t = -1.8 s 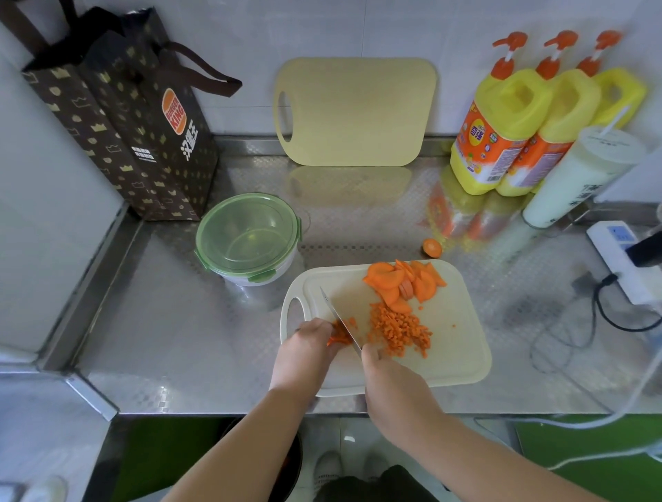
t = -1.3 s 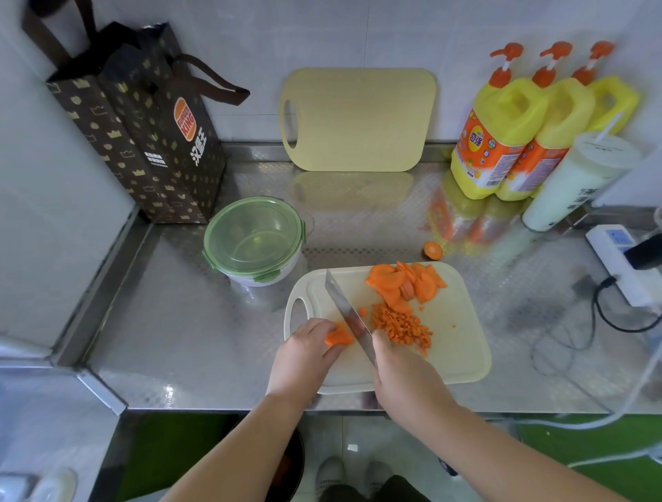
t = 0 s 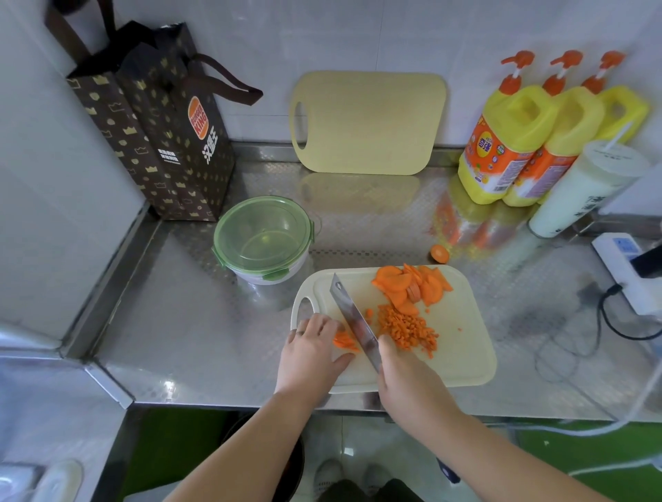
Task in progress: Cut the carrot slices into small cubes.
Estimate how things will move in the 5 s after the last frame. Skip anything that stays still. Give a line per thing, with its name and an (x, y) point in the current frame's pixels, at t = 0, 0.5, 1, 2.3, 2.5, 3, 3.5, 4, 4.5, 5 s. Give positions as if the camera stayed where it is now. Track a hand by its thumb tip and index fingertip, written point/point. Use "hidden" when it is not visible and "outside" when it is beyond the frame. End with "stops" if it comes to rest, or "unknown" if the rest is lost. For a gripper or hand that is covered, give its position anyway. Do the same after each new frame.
steel cleaver with black handle: (362, 329) (365, 329) (351, 335) (352, 332) (351, 333) (357, 328) (351, 333) (352, 323) (346, 331) (343, 329)
small bunch of carrot strips: (345, 340) (345, 337) (344, 335) (349, 333) (350, 333) (348, 338) (353, 332) (350, 336) (352, 327) (354, 327)
left hand: (353, 348)/(341, 323) (352, 340)/(341, 315) (342, 338)/(337, 333) (344, 336)/(341, 332) (340, 336)/(338, 334) (340, 335)/(339, 330) (339, 343)/(337, 343) (341, 341)/(340, 342) (334, 332)/(333, 330) (334, 341)/(331, 342)
right hand: (382, 354)/(375, 327) (385, 352)/(379, 328) (380, 367)/(370, 324) (383, 363)/(370, 320) (381, 370)/(370, 323) (386, 350)/(373, 315) (383, 373)/(367, 329) (381, 357)/(367, 323) (379, 364)/(363, 328) (378, 360)/(361, 322)

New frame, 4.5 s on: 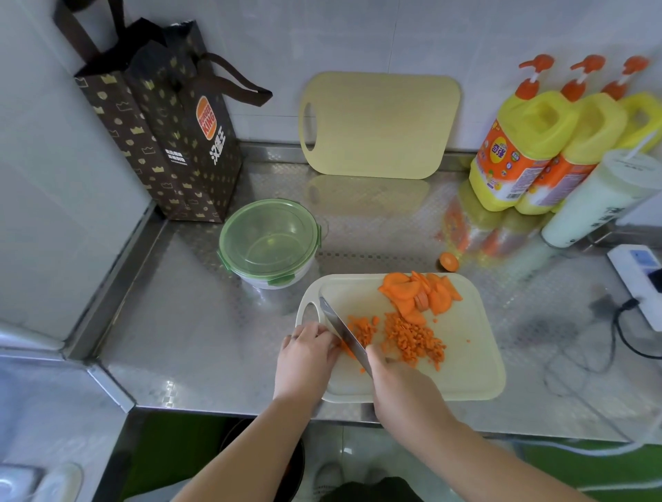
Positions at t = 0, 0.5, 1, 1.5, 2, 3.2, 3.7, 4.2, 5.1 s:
steel cleaver with black handle: (352, 341) (349, 339) (368, 332) (373, 339) (418, 326) (416, 358) (415, 356) (416, 356) (459, 261)
small bunch of carrot strips: (358, 335) (359, 335) (354, 341) (379, 334) hidden hidden hidden hidden hidden
left hand: (339, 340)/(338, 338) (338, 349)/(336, 351) (341, 340)/(343, 338) (327, 345)/(325, 340) (377, 373)/(383, 311) (364, 337)/(390, 338) (368, 325)/(399, 319) (392, 328)/(426, 323) (403, 289)/(400, 276)
right hand: (385, 376)/(369, 338) (384, 372)/(367, 331) (392, 355)/(383, 330) (398, 368)/(389, 350) (429, 333)/(423, 331) (494, 386)/(460, 364) (491, 385)/(459, 363) (482, 379)/(454, 360) (479, 290)/(474, 287)

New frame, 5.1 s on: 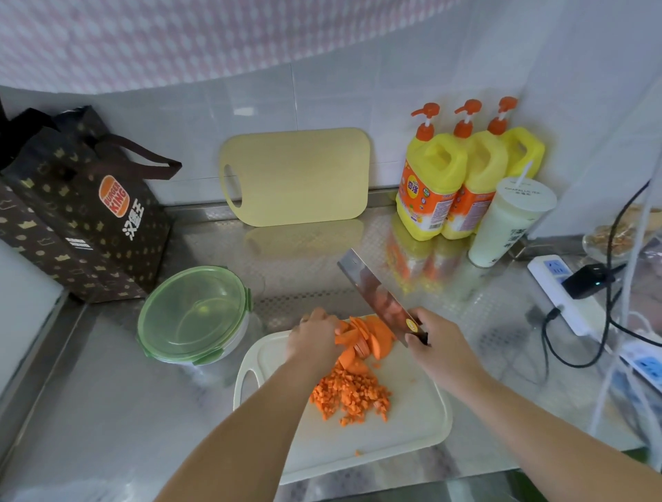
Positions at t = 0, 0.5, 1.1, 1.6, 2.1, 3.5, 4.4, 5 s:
steel cleaver with black handle: (386, 305) (383, 303) (390, 303) (392, 302) (391, 302) (388, 305) (376, 328) (326, 389)
stack of carrot slices: (344, 334) (332, 335) (342, 333) (332, 334) (334, 323) (340, 332) (302, 322) (246, 403)
left hand: (341, 339)/(339, 325) (334, 349)/(326, 340) (348, 352)/(335, 329) (323, 328)/(320, 334) (330, 323)/(325, 312) (332, 345)/(340, 330) (317, 318)/(308, 315) (252, 393)/(257, 386)
right hand: (408, 332)/(403, 330) (406, 332)/(398, 329) (413, 332)/(406, 330) (417, 331)/(414, 332) (413, 329)/(409, 329) (414, 332)/(406, 331) (402, 355)/(399, 355) (352, 405)/(343, 397)

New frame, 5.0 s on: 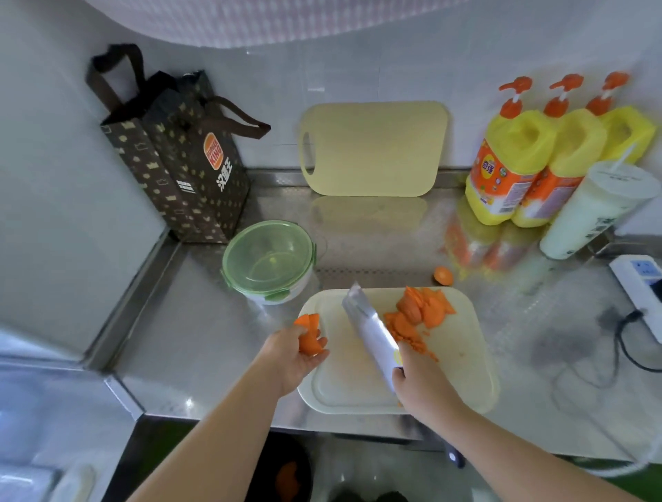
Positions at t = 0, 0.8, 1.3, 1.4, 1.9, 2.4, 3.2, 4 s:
steel cleaver with black handle: (378, 342) (402, 346) (398, 334) (392, 335) (378, 337) (363, 344) (363, 350) (376, 341)
stack of carrot slices: (309, 333) (325, 337) (345, 369) (342, 369) (346, 360) (349, 355) (351, 352) (352, 345)
left hand: (311, 332)/(316, 327) (328, 343)/(332, 329) (325, 367)/(349, 349) (319, 367)/(344, 344) (356, 369)/(339, 340) (356, 362)/(346, 335) (355, 359)/(347, 339) (333, 353)/(332, 325)
right hand: (400, 360)/(392, 352) (434, 368)/(429, 371) (432, 358)/(433, 357) (426, 358)/(425, 356) (402, 361)/(394, 349) (383, 368)/(375, 350) (384, 374)/(377, 373) (392, 364)/(384, 353)

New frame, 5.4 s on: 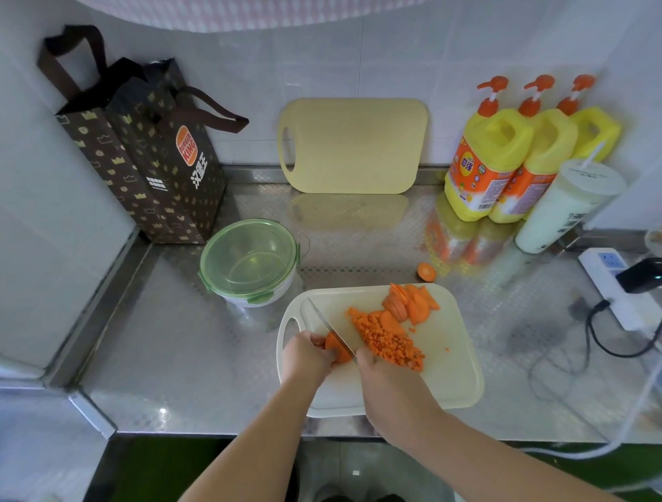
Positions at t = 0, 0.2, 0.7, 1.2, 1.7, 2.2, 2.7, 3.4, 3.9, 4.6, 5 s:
right hand: (374, 386)/(361, 356) (371, 387)/(361, 356) (364, 369)/(356, 355) (375, 373)/(363, 360) (363, 390)/(357, 364) (368, 367)/(360, 358) (370, 383)/(358, 358) (375, 383)/(361, 359) (365, 390)/(354, 354) (368, 371)/(360, 359) (366, 381)/(354, 353)

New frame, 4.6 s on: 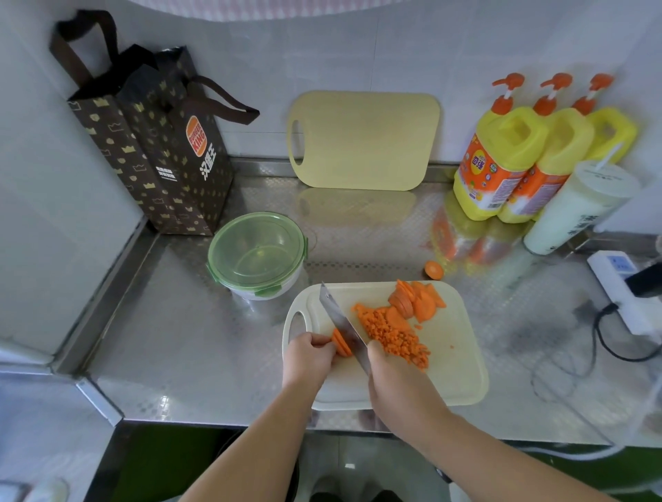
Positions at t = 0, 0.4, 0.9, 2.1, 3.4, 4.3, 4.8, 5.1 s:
steel cleaver with black handle: (352, 336) (342, 344) (337, 340) (384, 319) (375, 337) (372, 355) (375, 327) (369, 335)
stack of carrot slices: (342, 343) (346, 339) (346, 339) (348, 343) (339, 352) (337, 347) (339, 355) (337, 356)
left hand: (334, 344)/(335, 343) (333, 345)/(335, 344) (335, 346)/(335, 346) (340, 341)/(348, 316) (328, 339)/(321, 324) (333, 334)/(334, 330) (333, 368)/(335, 347) (330, 367)/(323, 340)
right hand: (375, 367)/(367, 355) (372, 376)/(361, 348) (365, 383)/(357, 355) (399, 333)/(396, 327) (394, 348)/(367, 324) (425, 355)/(391, 349) (405, 353)/(407, 360) (395, 360)/(397, 364)

